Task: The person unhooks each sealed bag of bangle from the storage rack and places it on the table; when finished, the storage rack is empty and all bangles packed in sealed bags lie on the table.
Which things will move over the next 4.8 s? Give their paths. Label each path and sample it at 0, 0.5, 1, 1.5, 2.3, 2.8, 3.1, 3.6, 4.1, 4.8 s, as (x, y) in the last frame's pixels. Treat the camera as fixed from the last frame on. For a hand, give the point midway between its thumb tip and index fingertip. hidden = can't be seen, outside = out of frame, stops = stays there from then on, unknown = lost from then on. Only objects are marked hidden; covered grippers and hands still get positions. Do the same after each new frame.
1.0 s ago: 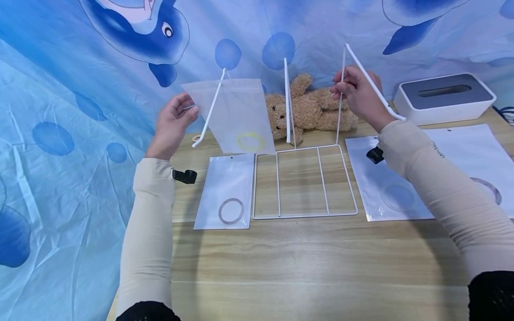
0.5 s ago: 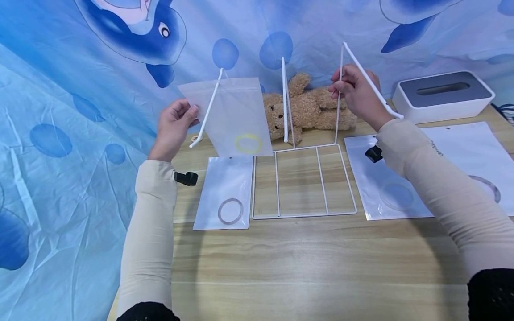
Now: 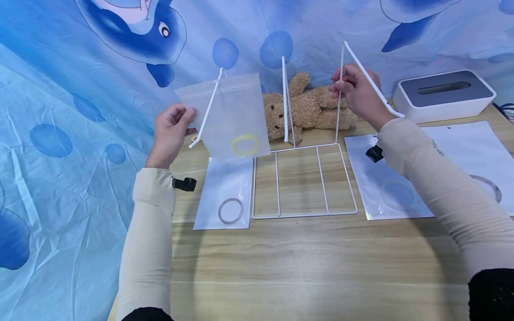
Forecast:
sealed bag with yellow bangle: (230, 116) (226, 119) (223, 136) (218, 148) (212, 166) (207, 180) (204, 185) (201, 184) (203, 221) (168, 211)
left hand: (189, 108) (181, 104) (176, 115) (171, 126) (161, 142) (155, 154) (148, 164) (142, 165) (158, 192) (132, 178)

